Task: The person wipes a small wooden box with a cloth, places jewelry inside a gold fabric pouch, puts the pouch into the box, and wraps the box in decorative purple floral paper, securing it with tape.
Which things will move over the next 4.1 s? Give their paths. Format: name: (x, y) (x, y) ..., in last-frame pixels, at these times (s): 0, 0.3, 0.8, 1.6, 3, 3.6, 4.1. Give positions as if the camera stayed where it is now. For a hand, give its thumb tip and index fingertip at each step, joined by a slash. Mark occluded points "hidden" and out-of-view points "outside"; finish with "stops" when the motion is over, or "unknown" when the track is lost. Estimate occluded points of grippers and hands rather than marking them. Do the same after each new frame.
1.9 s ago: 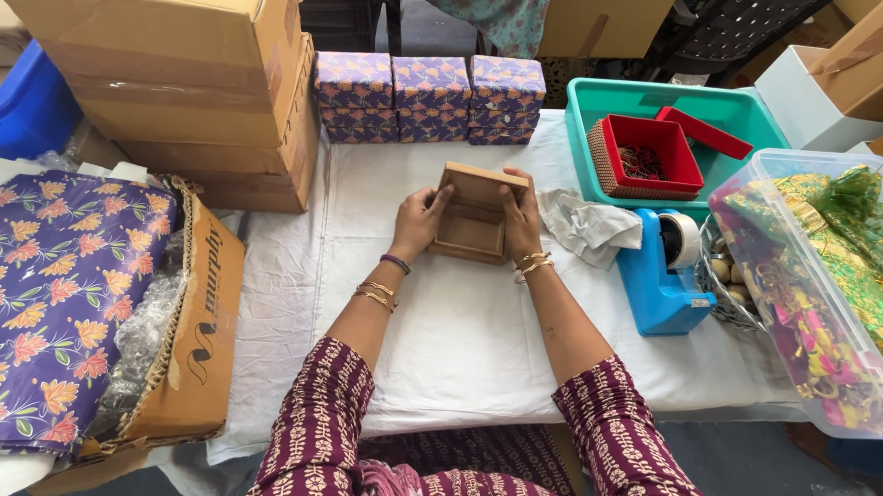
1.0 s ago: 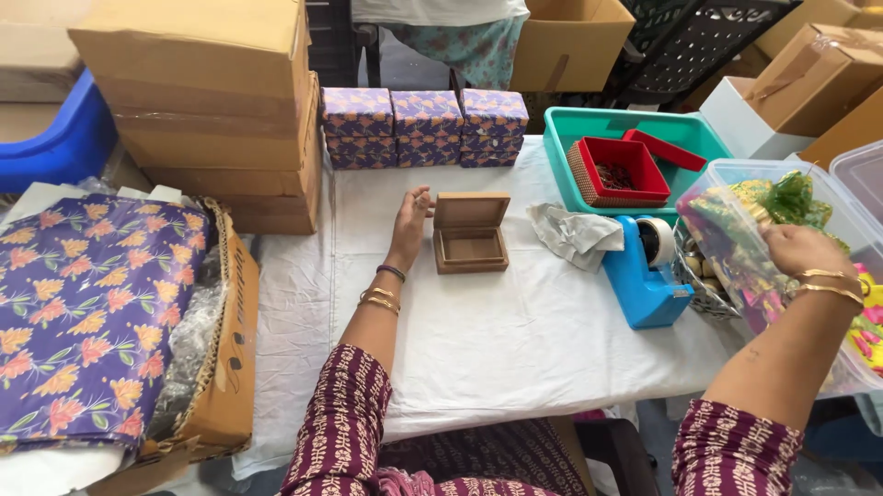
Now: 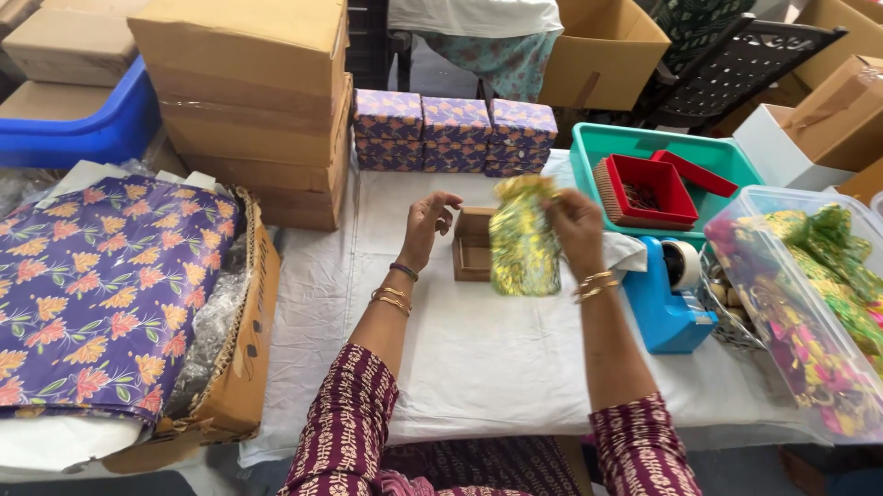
green and gold fabric pouch: (524, 238) (482, 258) (458, 238) (432, 220) (515, 231) (497, 259) (509, 242)
grey-white wiping cloth: (622, 255) (622, 255) (578, 243) (317, 329) stops
left hand: (442, 194)/(460, 202) (471, 218)/(471, 219) (436, 202)/(438, 206) (393, 194)/(401, 192) (516, 238)/(503, 200) (480, 233)/(490, 227) (503, 245)/(488, 238)
right hand: (545, 201)/(543, 203) (500, 225)/(497, 223) (582, 261)/(584, 245) (656, 202)/(662, 199) (529, 247)/(529, 208) (522, 256)/(526, 235) (537, 251)/(543, 230)

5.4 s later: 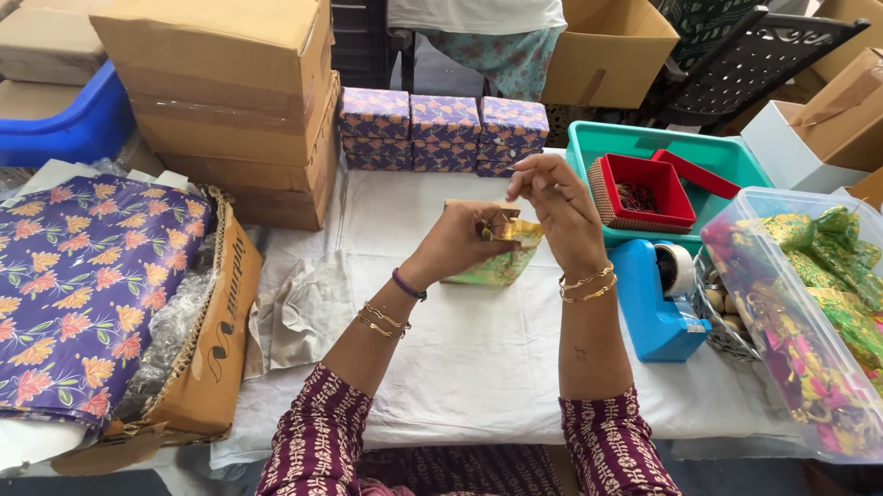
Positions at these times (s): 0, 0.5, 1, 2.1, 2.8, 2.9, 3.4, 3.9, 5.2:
green and gold fabric pouch: (499, 256) (472, 223) (496, 223) (487, 233) (486, 242) (482, 244) (478, 242) (486, 232) (476, 259)
left hand: (516, 248)/(494, 239) (486, 208)/(470, 150) (473, 209)/(472, 179) (474, 223)/(479, 216) (470, 213)/(473, 219) (481, 235)/(475, 221) (480, 230)/(483, 223) (463, 217)/(465, 216) (447, 255)/(445, 254)
right hand: (539, 178)/(521, 172) (497, 233)/(486, 223) (530, 214)/(527, 199) (510, 231)/(502, 223) (531, 225)/(512, 227) (517, 226)/(507, 228) (503, 240)/(502, 212) (521, 224)/(522, 220) (500, 258)/(491, 257)

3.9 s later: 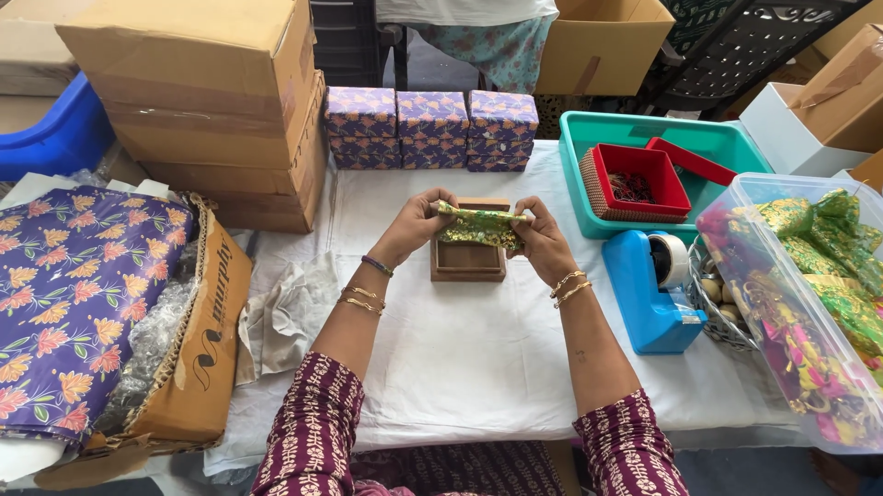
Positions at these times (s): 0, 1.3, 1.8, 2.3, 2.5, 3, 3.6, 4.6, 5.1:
green and gold fabric pouch: (480, 227) (472, 255) (475, 256) (471, 254) (471, 254) hidden hidden hidden hidden
stack of purple floral wrapping paper: (77, 303) (77, 303) (77, 303) (77, 303) (77, 303) (77, 303) (77, 303) (62, 292) (59, 279)
left hand: (457, 212)/(459, 211) (443, 251)/(441, 250) (447, 258)/(442, 253) (408, 168)/(420, 159) (418, 172)/(448, 192) (448, 221)/(449, 241) (417, 182)/(427, 198) (72, 311)/(6, 317) outside
right hand: (516, 218)/(517, 214) (497, 254)/(488, 252) (467, 273)/(485, 262) (537, 208)/(551, 172) (541, 206)/(515, 193) (493, 228)/(507, 193) (438, 271)/(455, 207) (445, 286)/(444, 236) (444, 287)/(443, 241)

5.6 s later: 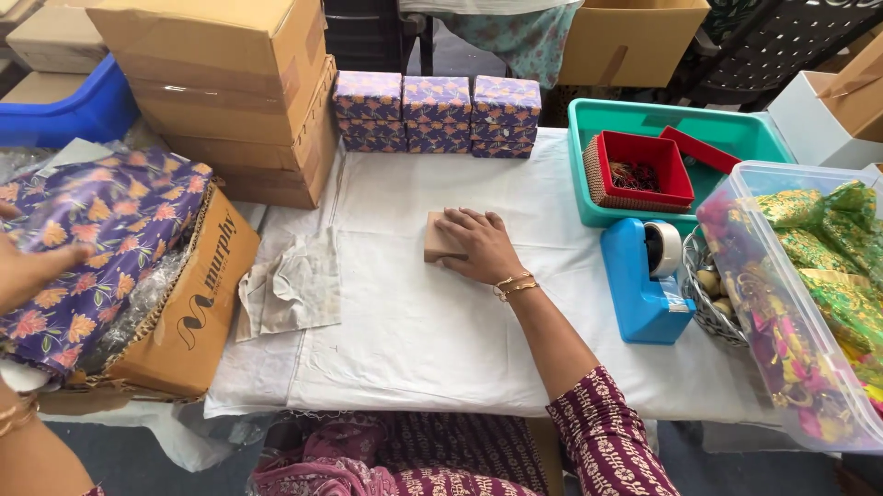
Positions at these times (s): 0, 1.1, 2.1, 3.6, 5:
small wooden box with hinged lid: (443, 238) (443, 238) hidden (467, 203) (455, 220)
purple floral wrapping paper sheet: hidden (271, 264) (416, 226) (434, 250) (446, 256)
right hand: (439, 266)/(438, 222) (346, 277)/(327, 265) (504, 265)/(502, 201) (486, 234)/(505, 184) (493, 297)/(483, 283)

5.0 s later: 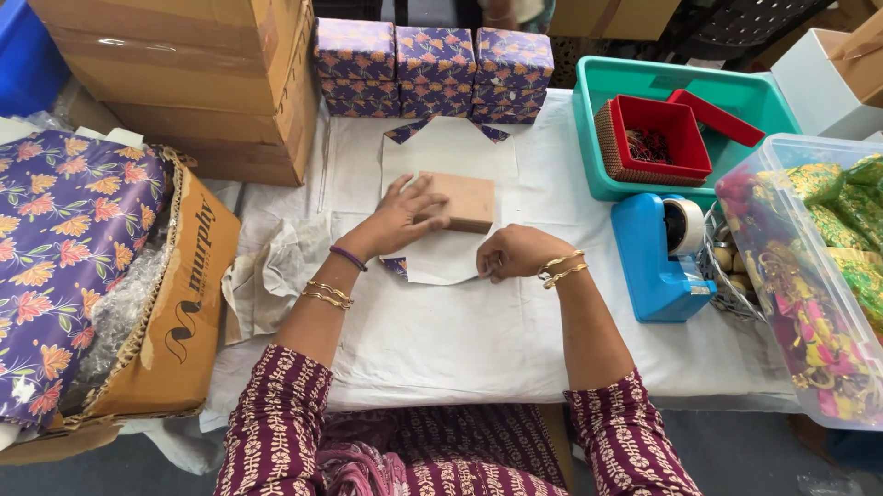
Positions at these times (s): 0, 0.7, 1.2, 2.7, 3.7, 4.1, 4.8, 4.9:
purple floral wrapping paper sheet: (446, 241) (455, 214) (455, 203) (471, 226) (463, 227) (465, 227) (472, 225) (477, 227)
left hand: (446, 222)/(444, 200) (419, 221)/(411, 213) (411, 181)/(405, 187) (453, 232)/(446, 202) (445, 204)/(428, 208) (449, 210)/(442, 183) (461, 262)/(464, 203) (461, 261)/(466, 203)
right hand: (499, 284)/(488, 269) (497, 222)/(507, 219) (503, 195)/(512, 193) (499, 199)/(504, 201) (467, 249)/(469, 212) (473, 264)/(465, 210) (479, 261)/(474, 203) (496, 237)/(494, 200)

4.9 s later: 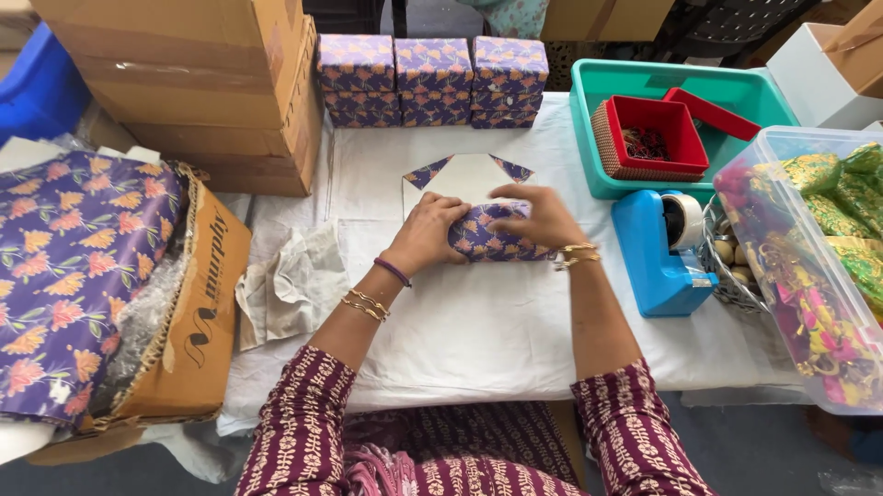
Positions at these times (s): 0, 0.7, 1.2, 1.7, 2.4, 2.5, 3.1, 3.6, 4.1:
strip of clear tape: hidden hidden hidden (710, 260) (725, 279) (674, 262) (478, 199) (467, 197) (476, 200)
left hand: (464, 261)/(468, 204) (464, 265)/(468, 204) (465, 266)/(468, 204) (465, 263)/(467, 203) (475, 245)/(466, 205) (473, 230)/(464, 199) (478, 232)/(451, 209) stops
right hand: (498, 236)/(495, 201) (709, 259)/(719, 259) (702, 263)/(708, 265) (731, 273)/(779, 260) (706, 306)/(736, 293) (659, 288)/(669, 267) (488, 204)/(482, 189) (476, 204)/(465, 189) (479, 201)/(469, 162)

